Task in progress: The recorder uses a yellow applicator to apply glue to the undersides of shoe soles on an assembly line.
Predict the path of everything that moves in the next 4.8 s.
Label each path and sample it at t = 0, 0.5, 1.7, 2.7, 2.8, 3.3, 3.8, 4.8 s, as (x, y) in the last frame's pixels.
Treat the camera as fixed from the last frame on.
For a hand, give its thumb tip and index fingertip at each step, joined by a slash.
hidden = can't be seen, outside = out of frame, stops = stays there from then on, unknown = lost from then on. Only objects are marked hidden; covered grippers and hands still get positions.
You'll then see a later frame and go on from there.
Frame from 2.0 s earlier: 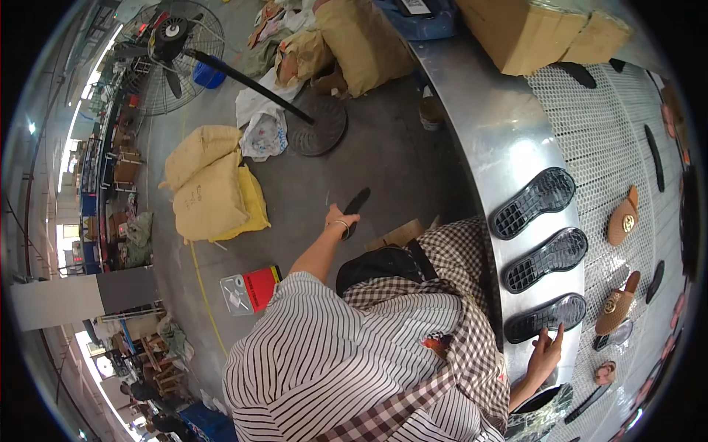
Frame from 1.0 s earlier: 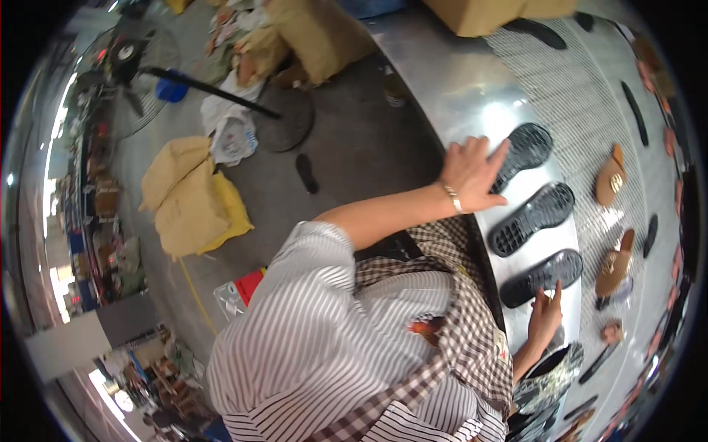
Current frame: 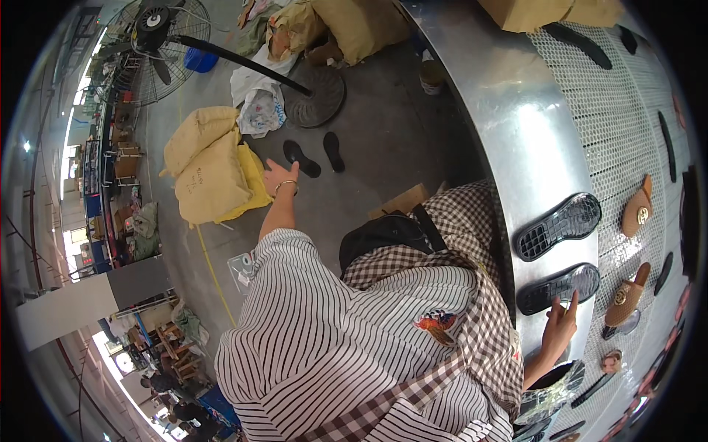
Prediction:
yellow glue applicator: (556, 301) (561, 304) (555, 300) (564, 388) (553, 408) (550, 390) (548, 386) (595, 336)
black shoe sole: (302, 158) (328, 167) (328, 167) hidden hidden hidden hidden hidden
black shoe sole: (558, 227) (558, 227) (355, 75) hidden hidden hidden hidden hidden
black shoe sole: (558, 288) (558, 288) (558, 288) (569, 287) (567, 279) (578, 288) (580, 291) (573, 293)
left hand: (297, 163)/(269, 157) (534, 204)/(538, 184) (361, 97)/(341, 83) (547, 294)/(585, 264) (554, 288)/(587, 261) (595, 264)/(580, 297) (596, 266)/(583, 297) (590, 268)/(574, 301)
right hand: (559, 300)/(577, 291) (554, 301)/(573, 292) (550, 297)/(573, 285) (569, 399)/(564, 387) (558, 420)/(557, 401) (553, 391)/(555, 390) (554, 387)/(552, 384) (602, 338)/(600, 332)

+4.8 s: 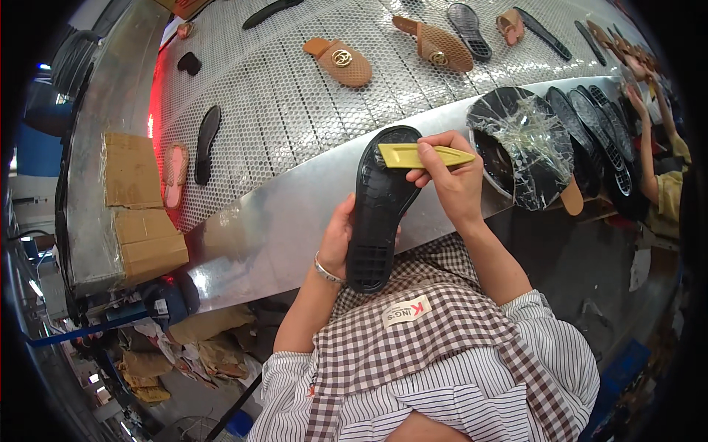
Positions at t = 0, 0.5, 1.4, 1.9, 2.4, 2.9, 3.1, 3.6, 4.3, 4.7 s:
yellow glue applicator: (425, 156) (374, 211) (345, 267) (430, 152) (511, 169) (504, 170) (455, 171) (426, 163) (379, 182) (356, 202)
black shoe sole: (379, 208) (350, 176) (391, 156) (360, 200) (325, 186) (318, 197) (331, 203) (333, 214) (332, 200) (323, 183)
left hand: (349, 194)/(391, 198) (327, 163)/(358, 153) (367, 212)/(392, 214) (332, 180)/(378, 182) (329, 203)/(300, 163) (339, 219)/(290, 178) (357, 229)/(293, 188) (366, 237)/(299, 196) (374, 208)/(335, 182) (290, 199)/(315, 165)
right hand: (424, 145)/(421, 146) (370, 202)/(369, 202) (358, 257)/(363, 246) (425, 177)/(419, 168) (511, 162)/(511, 158) (504, 158)/(501, 160) (463, 159)/(460, 158) (428, 152)/(425, 151) (380, 171)/(377, 173) (357, 193)/(355, 192)

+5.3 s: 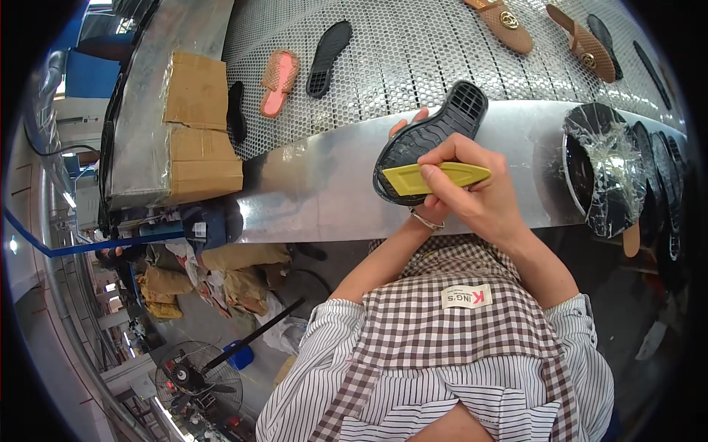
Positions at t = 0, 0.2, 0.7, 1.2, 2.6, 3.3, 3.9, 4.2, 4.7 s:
yellow glue applicator: (434, 177) (435, 174) (470, 139) (452, 112) (460, 146) (438, 170) (449, 176) (460, 170) (559, 161)
black shoe sole: (429, 141) (437, 148) (412, 142) (407, 167) (260, 265) (362, 275) (306, 228) hidden hidden
left hand: (419, 142)/(433, 115) (473, 181)/(460, 140) (449, 170)/(416, 117) (348, 165)/(423, 149) (227, 294)/(242, 261) (331, 294)/(346, 272) (342, 302)/(348, 293) (290, 281)/(291, 276) (410, 78)/(399, 61)
right hand: (432, 165)/(430, 166) (431, 164)/(432, 162) (463, 136)/(457, 130) (450, 99)/(448, 99) (470, 134)/(467, 129) (438, 158)/(441, 156) (448, 167)/(448, 163) (469, 162)/(467, 157) (568, 158)/(568, 152)

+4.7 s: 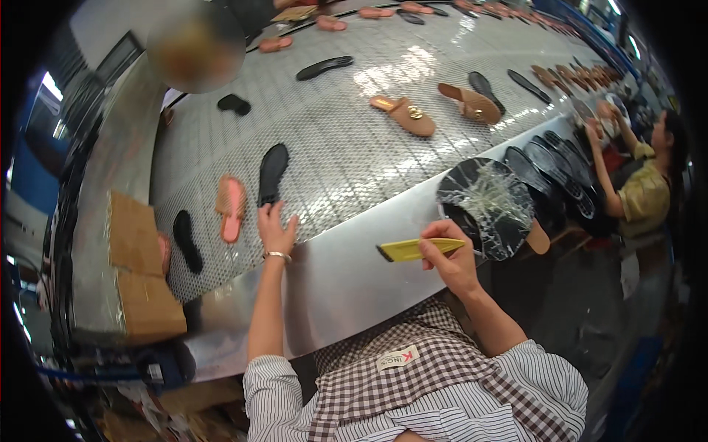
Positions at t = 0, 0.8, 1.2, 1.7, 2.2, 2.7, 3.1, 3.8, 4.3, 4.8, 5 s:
yellow glue applicator: (418, 249) (551, 192) (556, 172) (485, 111) (540, 189) (509, 140) (467, 136) (565, 166) (493, 171) (362, 206) (352, 252)
black shoe sole: (272, 175) (288, 183) (289, 184) (291, 184) (296, 184) (298, 185) (300, 189) (286, 185) (240, 279) (245, 317) (243, 328)
black shoe sole: (528, 172) (529, 173) (532, 166) (468, 106) (467, 113) stops
black shoe sole: hidden hidden hidden hidden (521, 175) (467, 129) (387, 132) stops
black shoe sole: (559, 177) (559, 177) (559, 177) (559, 177) (559, 177) (559, 177) (559, 177) (545, 154) (442, 163) (319, 213) (313, 255)
left hand: (296, 219)/(285, 206) (296, 207)/(283, 204) (296, 210)/(284, 207) (296, 213)/(285, 209) (299, 214)/(287, 209) (302, 215)/(291, 209) (299, 220)/(283, 207) (291, 221)/(268, 206) (275, 304)/(243, 288) (280, 336)/(251, 324) (271, 337)/(246, 330)
right hand: (424, 243)/(424, 238) (544, 201)/(553, 186) (544, 190)/(553, 169) (475, 125)/(493, 115) (532, 203)/(542, 188) (494, 154)/(499, 137) (460, 143)/(464, 131) (552, 176)/(565, 166) (479, 189)/(490, 162) (352, 232)/(372, 201) (345, 272)/(362, 242)

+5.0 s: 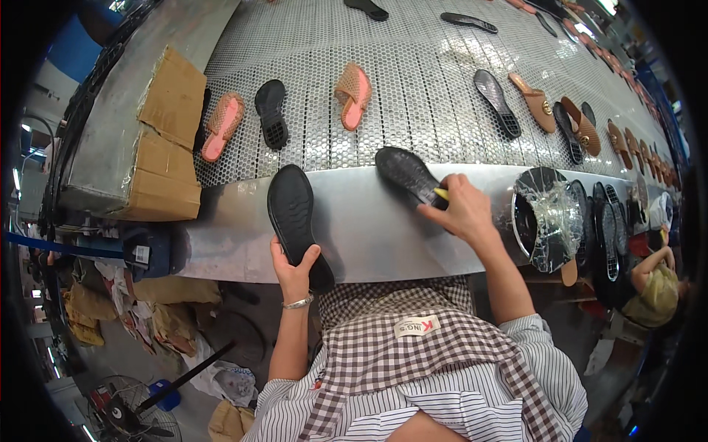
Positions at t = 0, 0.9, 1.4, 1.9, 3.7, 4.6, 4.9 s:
yellow glue applicator: (441, 193) (550, 230) (534, 235) (533, 233) (467, 242) (539, 210) (541, 237)
black shoe sole: (297, 224) (394, 204) (433, 199) (434, 206) (449, 208) (457, 217) (444, 194)
black shoe sole: (412, 178) (396, 178) stops
left hand: (317, 245)/(289, 228) (363, 208)/(402, 205) (408, 194)/(440, 198) (410, 196)/(443, 202) (434, 191)/(455, 200) (441, 198)/(469, 214) (442, 207)/(443, 175)
right hand: (427, 209)/(453, 189) (553, 227)/(549, 222) (536, 231)/(536, 230) (537, 226)/(535, 229) (461, 237)/(462, 237) (534, 216)/(535, 209) (543, 231)/(543, 228)

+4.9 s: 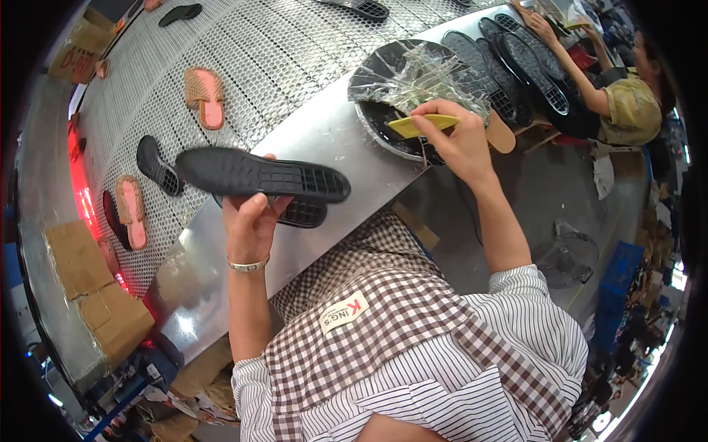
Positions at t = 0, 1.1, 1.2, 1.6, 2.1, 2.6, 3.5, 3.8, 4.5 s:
yellow glue applicator: (421, 125) (340, 141) (336, 140) (334, 142) (313, 159) (274, 191) (253, 213) (255, 188) (253, 227)
black shoe sole: (261, 177) (252, 215) (254, 215) (258, 216) (265, 209) (245, 191) (284, 179) (263, 197) (252, 193)
left hand: (261, 195)/(253, 155) (294, 226)/(228, 202) (296, 227)/(227, 204) (299, 226)/(227, 205) (302, 215)/(237, 203) (288, 186)/(232, 194) (330, 201)/(319, 195) (317, 189)/(299, 172) (294, 201)/(289, 197)
right hand: (417, 118)/(418, 113) (344, 129)/(345, 129) (337, 128)/(338, 128) (333, 131)/(334, 131) (312, 148)/(313, 148) (271, 181)/(272, 182) (243, 211)/(249, 207) (248, 187)/(250, 183) (245, 211)/(249, 211)

